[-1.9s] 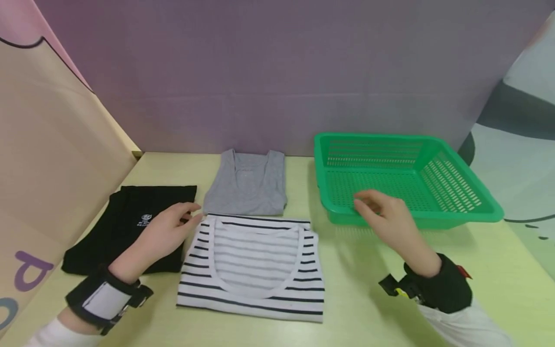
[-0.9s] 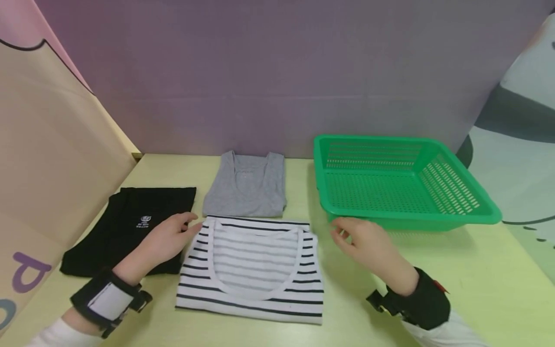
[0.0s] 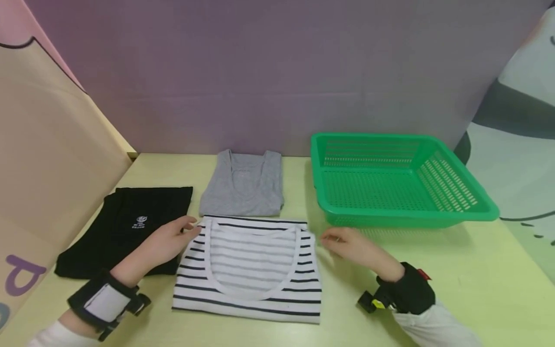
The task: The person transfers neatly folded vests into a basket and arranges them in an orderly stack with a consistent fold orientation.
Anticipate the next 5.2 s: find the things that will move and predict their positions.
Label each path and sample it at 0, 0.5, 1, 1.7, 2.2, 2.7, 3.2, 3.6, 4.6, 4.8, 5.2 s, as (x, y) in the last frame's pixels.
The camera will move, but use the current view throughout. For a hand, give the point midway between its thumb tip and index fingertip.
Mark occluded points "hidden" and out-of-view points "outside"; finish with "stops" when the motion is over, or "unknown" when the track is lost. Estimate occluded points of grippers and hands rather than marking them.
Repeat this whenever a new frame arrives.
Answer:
left hand: (201, 224) (200, 229) (198, 231) (197, 228) (197, 230) (205, 236) (210, 236) (209, 230) unknown
right hand: (321, 242) (317, 240) (313, 238) (314, 237) (313, 237) (312, 245) (305, 247) (300, 250) (291, 247) (286, 255) (286, 258)

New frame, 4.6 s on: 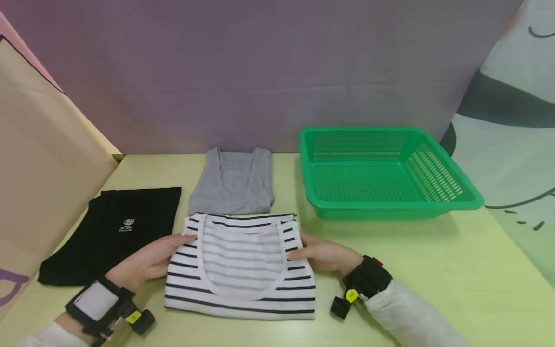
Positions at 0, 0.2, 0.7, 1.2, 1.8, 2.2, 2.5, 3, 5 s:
white vest with black stripes: (241, 264) (241, 264) (242, 265) (243, 266) (243, 266) (243, 266) (243, 266) (241, 263) (245, 246)
right hand: (282, 244) (277, 252) (277, 255) (276, 252) (275, 254) (279, 255) (280, 255) (280, 254) (291, 236)

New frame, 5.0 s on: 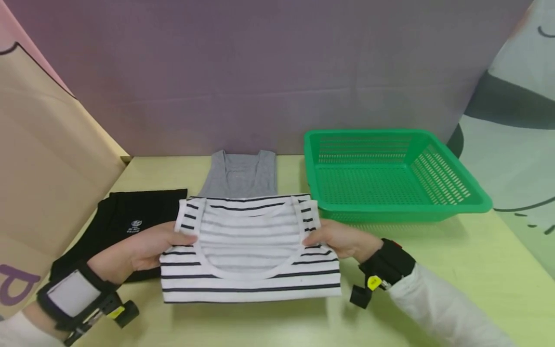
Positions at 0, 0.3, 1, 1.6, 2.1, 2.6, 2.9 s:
white vest with black stripes: (251, 248) (258, 245) (278, 238) (294, 237) (302, 238) (313, 234) hidden
left hand: (205, 235) (210, 234) (227, 225) (243, 226) (250, 225) (260, 221) unknown
right hand: (297, 238) (305, 234) (324, 228) (338, 227) (346, 226) (357, 219) unknown

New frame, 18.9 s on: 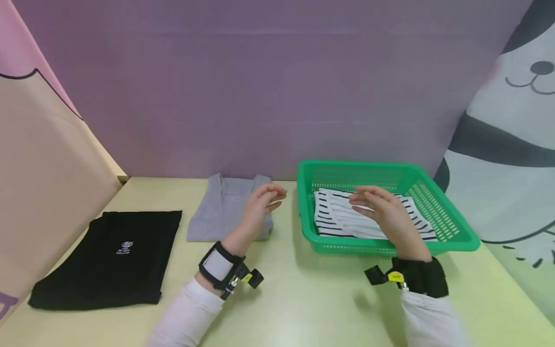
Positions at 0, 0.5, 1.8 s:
left hand: (282, 190) (265, 194) (234, 189)
right hand: (361, 191) (348, 195) (310, 202)

